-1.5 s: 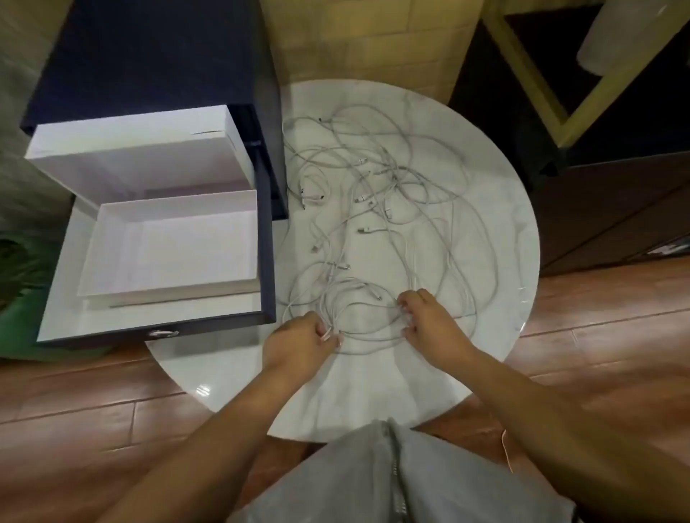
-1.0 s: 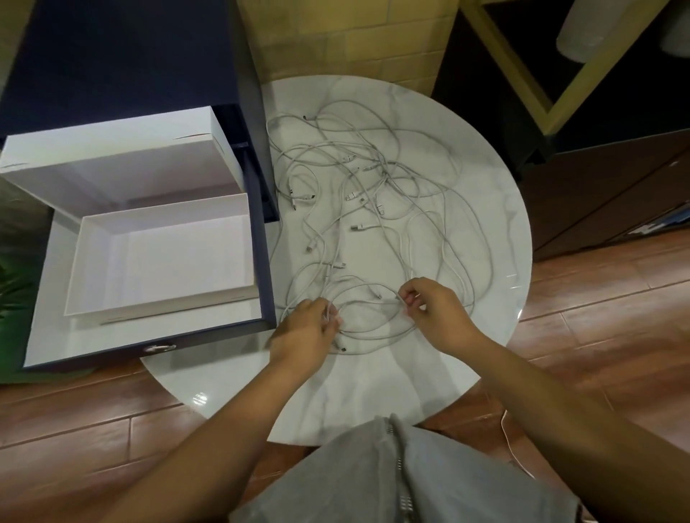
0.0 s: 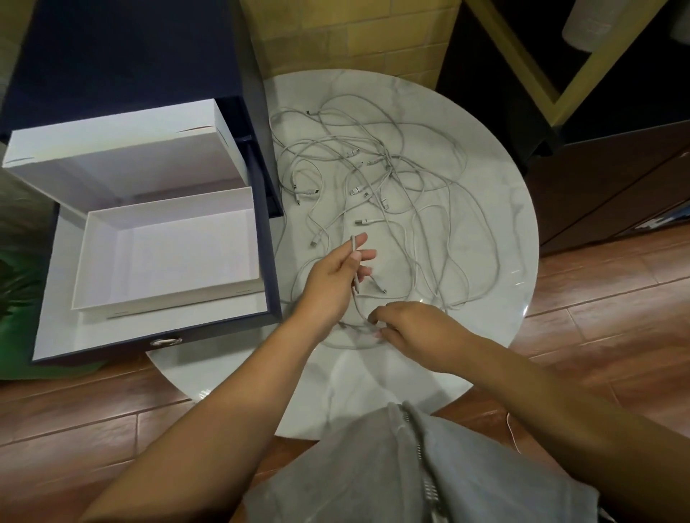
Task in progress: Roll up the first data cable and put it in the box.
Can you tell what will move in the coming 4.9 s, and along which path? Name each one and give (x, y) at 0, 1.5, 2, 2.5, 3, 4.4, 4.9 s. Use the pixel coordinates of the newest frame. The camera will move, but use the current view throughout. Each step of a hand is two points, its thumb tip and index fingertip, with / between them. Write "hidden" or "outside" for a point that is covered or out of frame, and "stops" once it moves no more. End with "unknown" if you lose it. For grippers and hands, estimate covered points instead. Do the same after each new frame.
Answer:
white data cable: (359, 300) (416, 243) (420, 242) (416, 246) (416, 252) (393, 247) (398, 231)
left hand: (356, 252)/(365, 235) (398, 250)/(417, 266) (398, 257)/(417, 271) (411, 261)/(423, 281) (407, 258)/(409, 292) (401, 248)/(389, 222) (392, 238)/(404, 240)
right hand: (378, 325)/(368, 319) (415, 259)/(409, 256) (415, 250)/(406, 251) (415, 245)/(411, 249) (418, 232)/(421, 235) (407, 238)/(409, 246) (416, 206)/(414, 210)

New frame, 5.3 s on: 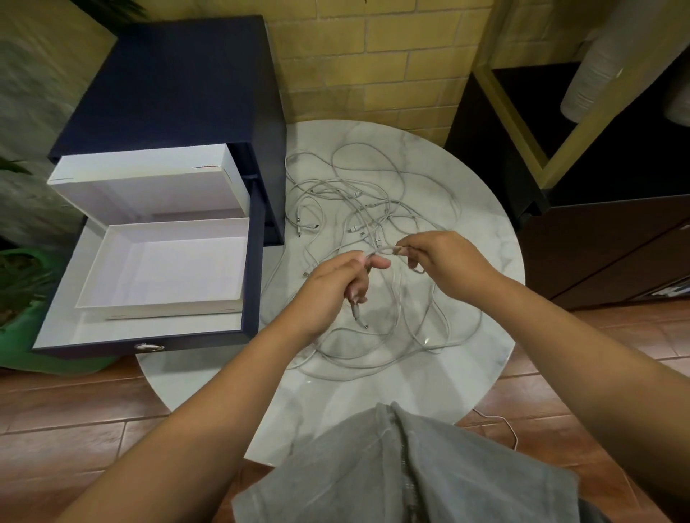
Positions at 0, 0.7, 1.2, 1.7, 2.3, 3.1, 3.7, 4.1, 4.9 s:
white data cable: (374, 264) (365, 260) (354, 274) (360, 274) (352, 275) (366, 275) (366, 258) (358, 238) (347, 254)
left hand: (358, 258)/(372, 291) (369, 237)/(370, 205) (350, 274)/(360, 258) (364, 288)/(369, 280) (359, 299)/(362, 253) (360, 276)/(372, 288) (353, 240)/(382, 265) (349, 229)/(378, 228) (349, 260)/(358, 246)
right hand: (405, 246)/(396, 252) (374, 311)/(361, 300) (377, 286)/(385, 295) (371, 269)/(386, 283) (365, 275)/(380, 292) (395, 244)/(391, 244) (388, 235)/(389, 237) (382, 239)/(396, 269) (360, 284)/(362, 293)

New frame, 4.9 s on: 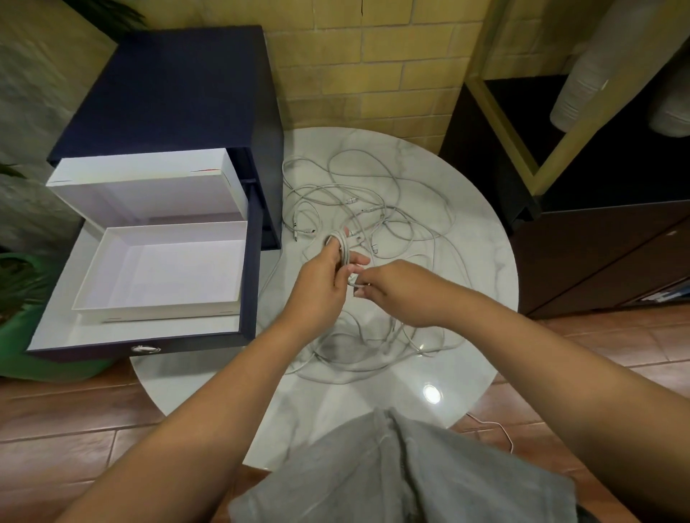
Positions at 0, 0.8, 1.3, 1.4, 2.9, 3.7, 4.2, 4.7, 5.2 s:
white data cable: (344, 257) (350, 280) (362, 281) (364, 284) (371, 303) (368, 295) (368, 293) (342, 271) (353, 257)
left hand: (346, 262)/(355, 249) (363, 296)/(366, 265) (359, 281)/(375, 284) (364, 284)/(374, 292) (379, 279)/(376, 293) (371, 272)/(376, 282) (372, 272)/(375, 280) (343, 250)/(349, 250) (333, 227)/(347, 224)
right hand: (357, 286)/(358, 296) (368, 267)/(371, 270) (378, 269)/(380, 266) (379, 260)/(375, 251) (376, 259)/(355, 249) (386, 253)/(396, 254) (388, 229)/(385, 230) (384, 246)/(384, 252) (350, 274)/(362, 248)

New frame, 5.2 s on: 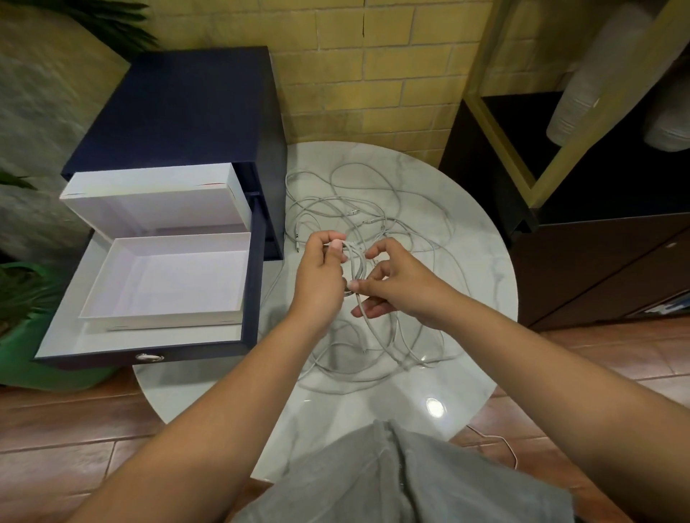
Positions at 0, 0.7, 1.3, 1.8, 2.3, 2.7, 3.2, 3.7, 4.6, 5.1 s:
white data cable: (353, 267) (369, 287) (365, 296) (368, 297) (361, 296) (357, 283) (372, 296) (371, 296) (360, 278) (373, 291)
left hand: (333, 239)/(347, 235) (363, 265)/(362, 280) (363, 277)/(368, 287) (361, 268)/(361, 286) (358, 267)/(356, 285) (346, 252)/(347, 268) (367, 268)/(365, 286) (366, 269)/(367, 289) (355, 259)/(365, 268) (365, 268)/(368, 290)
right hand: (349, 284)/(362, 259) (370, 271)/(380, 265) (380, 283)/(363, 287) (381, 266)/(371, 257) (374, 258)/(358, 255) (370, 263)/(371, 256) (392, 253)/(393, 243) (388, 265)/(391, 270) (367, 287)/(367, 273) (375, 281)/(380, 277)

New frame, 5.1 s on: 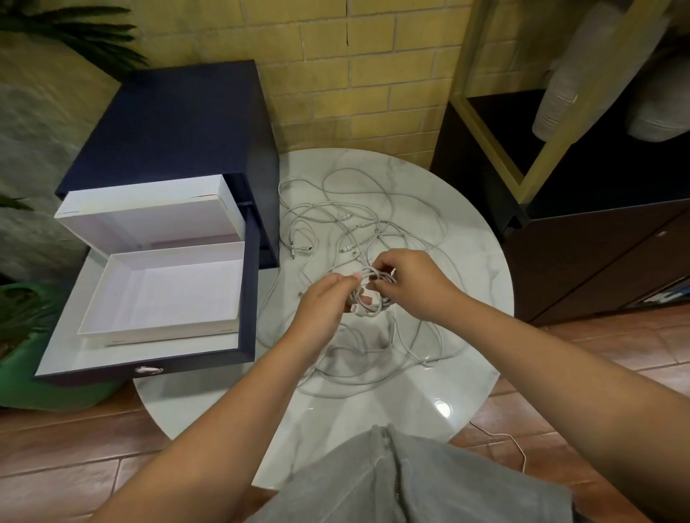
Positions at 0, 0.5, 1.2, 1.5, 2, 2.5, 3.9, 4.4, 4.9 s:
white data cable: (368, 293) (371, 303) (372, 309) (371, 306) (359, 302) (364, 300) (361, 281) (373, 273) (363, 275)
left hand: (358, 271)/(362, 292) (375, 269)/(371, 299) (363, 299)/(363, 307) (363, 291)/(363, 303) (347, 280)/(349, 288) (360, 282)/(355, 292) (351, 261)/(357, 280) (375, 279)/(384, 263) (361, 277)/(351, 279)
right hand: (369, 283)/(374, 279) (381, 290)/(371, 279) (386, 287)/(370, 286) (382, 297)/(363, 290) (370, 290)/(358, 269) (380, 278)/(381, 277) (370, 283)/(364, 261) (382, 262)/(371, 259) (373, 281)/(363, 259)

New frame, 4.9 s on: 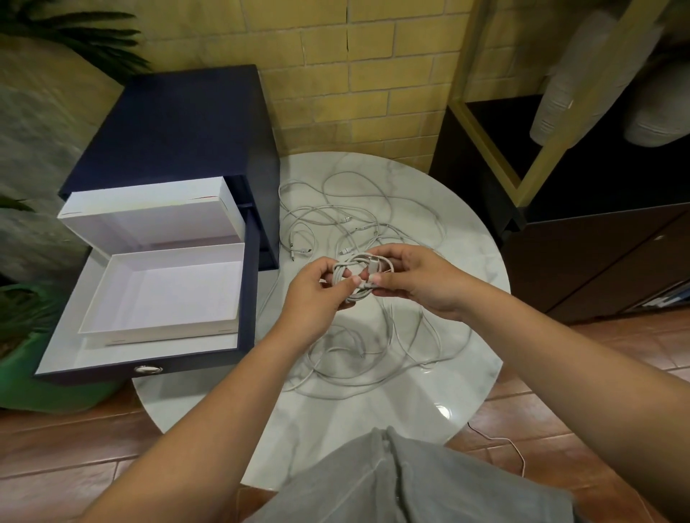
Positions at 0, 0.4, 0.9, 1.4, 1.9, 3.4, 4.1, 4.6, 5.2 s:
white data cable: (361, 276) (360, 282) (368, 291) (355, 283) (362, 280) (354, 271) (206, 263) (205, 286) (222, 278)
left hand: (359, 278)/(350, 280) (358, 290)/(352, 290) (372, 259)/(371, 301) (340, 254)/(348, 287) (356, 252)/(365, 276) (344, 260)/(337, 249) (193, 256)/(193, 254) (193, 280)/(189, 279) (209, 281)/(202, 273)
right hand: (371, 282)/(361, 261) (368, 297)/(362, 263) (370, 288)/(369, 267) (370, 278)/(357, 259) (375, 284)/(367, 263) (364, 269)/(360, 269) (243, 270)/(243, 244) (232, 278)/(228, 243) (230, 285)/(226, 244)

